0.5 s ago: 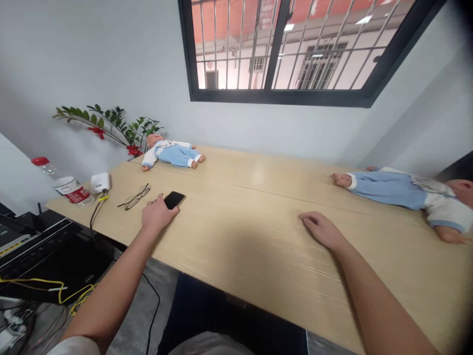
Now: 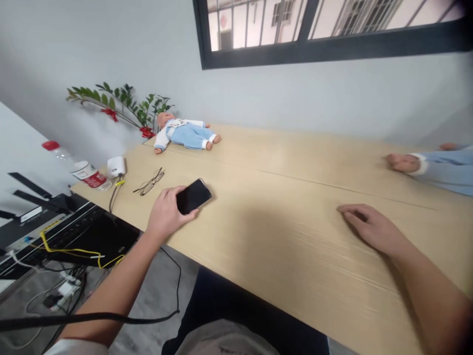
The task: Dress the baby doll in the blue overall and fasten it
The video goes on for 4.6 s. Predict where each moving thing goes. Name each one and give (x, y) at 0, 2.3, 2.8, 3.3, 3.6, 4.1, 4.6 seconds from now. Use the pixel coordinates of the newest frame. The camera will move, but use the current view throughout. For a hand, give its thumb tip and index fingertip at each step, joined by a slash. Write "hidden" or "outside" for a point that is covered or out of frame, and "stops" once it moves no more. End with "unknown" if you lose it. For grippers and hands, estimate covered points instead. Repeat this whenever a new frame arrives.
black smartphone: (192, 197) hidden hidden hidden (179, 205) stops
baby doll in white top: (455, 168) (455, 168) outside outside (416, 196) (357, 222) (321, 217)
blue overall with elephant bib: (451, 170) (451, 170) outside (422, 181) (359, 212) (332, 267) (328, 264)
right hand: (343, 212)/(337, 211) (471, 179)/outside (429, 159)/(429, 162) (399, 191)/(390, 197) (410, 272)/(386, 272) (422, 348)/(383, 295) (315, 193)/(301, 192)

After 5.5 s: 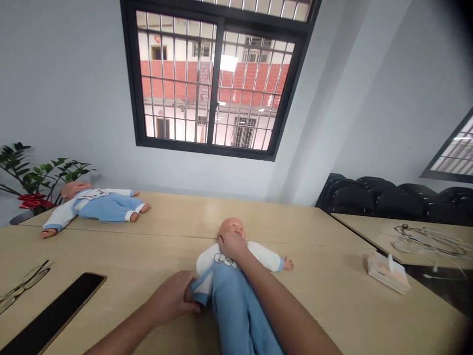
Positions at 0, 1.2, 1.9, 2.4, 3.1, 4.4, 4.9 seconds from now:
baby doll in white top: (228, 266) (223, 274) (225, 279) (219, 280) (218, 267) stops
blue overall with elephant bib: (236, 306) (219, 328) (215, 337) (208, 332) (222, 321) outside outside
left hand: (197, 311)/(197, 286) (189, 297)/(190, 295) (234, 260)/(240, 256) (239, 255)/(235, 257) (239, 243)/(235, 239) (225, 284)/(227, 259) (224, 284)/(227, 260)
right hand: (221, 238)/(220, 243) (241, 260)/(236, 252) (236, 261)/(235, 261) (250, 269)/(253, 281) (265, 325)/(262, 313) outside outside

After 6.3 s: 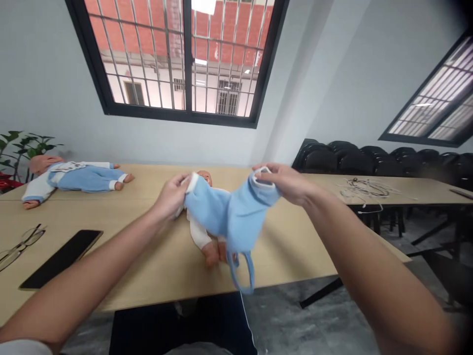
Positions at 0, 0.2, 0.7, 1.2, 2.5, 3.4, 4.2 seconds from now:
baby doll in white top: (201, 222) (201, 222) (201, 222) (201, 222) (201, 222) (201, 222) (205, 199)
blue overall with elephant bib: (233, 214) (225, 178) (216, 238) (215, 251) (215, 242) (222, 242) (233, 276)
left hand: (194, 175)/(197, 177) (184, 171)/(185, 165) (208, 235)/(213, 232) (221, 211)/(221, 203) (202, 212)/(206, 219) (209, 245)/(208, 243) (226, 290)/(234, 281)
right hand: (254, 175)/(254, 171) (251, 162)/(245, 154) (230, 257)/(223, 256) unknown

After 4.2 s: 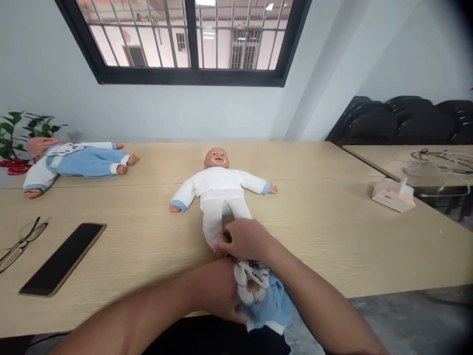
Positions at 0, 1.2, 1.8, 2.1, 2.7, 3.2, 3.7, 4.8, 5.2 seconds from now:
blue overall with elephant bib: (262, 297) (237, 272) (236, 260) (236, 257) (233, 256) (233, 217) (225, 218) (231, 221) (230, 223)
left hand: (254, 317)/(264, 304) (208, 264)/(216, 244) (208, 225)/(197, 230) (213, 235)/(207, 223) (209, 231)/(204, 211) (188, 240)/(186, 225) (200, 284)/(194, 277) (222, 187)/(224, 179) (225, 196)/(225, 197)
right hand: (214, 244)/(230, 241) (226, 217)/(228, 217) (217, 217)/(216, 208) (220, 212)/(217, 207) (237, 202)/(226, 225) (251, 183)/(244, 183) (234, 170)/(234, 180) (238, 197)/(238, 193) (239, 207)/(243, 204)

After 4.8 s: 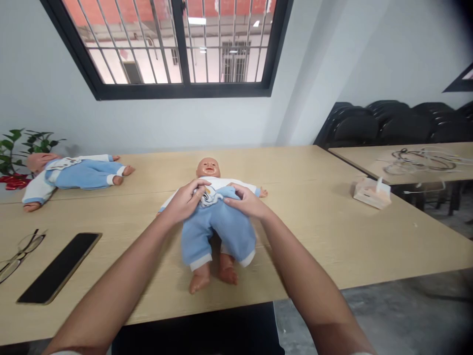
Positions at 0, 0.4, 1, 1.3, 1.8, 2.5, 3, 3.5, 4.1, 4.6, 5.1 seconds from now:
blue overall with elephant bib: (217, 223) (216, 224) (214, 228) (214, 226) (212, 226) (213, 227) (218, 227) (226, 241) (230, 229) (233, 227) (235, 223)
left hand: (208, 192)/(210, 184) (212, 200)/(213, 201) (215, 210)/(219, 207) (216, 218)/(220, 209) (209, 206)/(218, 204) (215, 214)/(222, 205) (221, 217)/(223, 211) (225, 243)/(228, 240) (222, 221)/(226, 222) (227, 227)/(233, 217) (229, 224)/(229, 214)
right hand: (222, 200)/(223, 197) (224, 209)/(229, 207) (220, 217)/(216, 212) (223, 204)/(219, 203) (222, 213)/(221, 212) (229, 211)/(226, 206) (232, 227)/(232, 219) unknown

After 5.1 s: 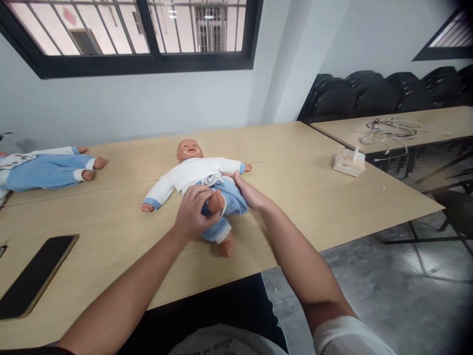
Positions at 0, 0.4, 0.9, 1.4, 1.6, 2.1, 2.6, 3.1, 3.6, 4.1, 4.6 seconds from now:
baby doll in white top: (198, 177) (200, 179) (199, 179) (199, 182) (200, 182) (200, 185) (203, 190) (202, 191) (195, 194) (197, 196) (200, 193)
blue overall with elephant bib: (224, 205) (222, 200) (219, 201) (222, 209) (220, 211) (222, 204) (222, 211) (206, 219) (192, 224) (189, 227) (189, 219)
left hand: (218, 207)/(216, 196) (230, 234)/(232, 220) (245, 236)/(248, 222) (204, 209)/(201, 210) (195, 205)/(195, 205) (193, 205)/(195, 206) (187, 200)/(184, 194) (183, 240)/(170, 220) (202, 285)/(206, 274) (152, 282)/(151, 266) (146, 291)/(144, 276)
right hand: (229, 173)/(215, 178) (236, 168)/(236, 168) (239, 211)/(234, 184) (234, 235)/(232, 221) (234, 250)/(231, 229) (259, 236)/(258, 227) (244, 285)/(243, 272) (229, 259)/(226, 261) (216, 221)/(215, 221) (227, 209)/(217, 204) (223, 203)/(229, 203)

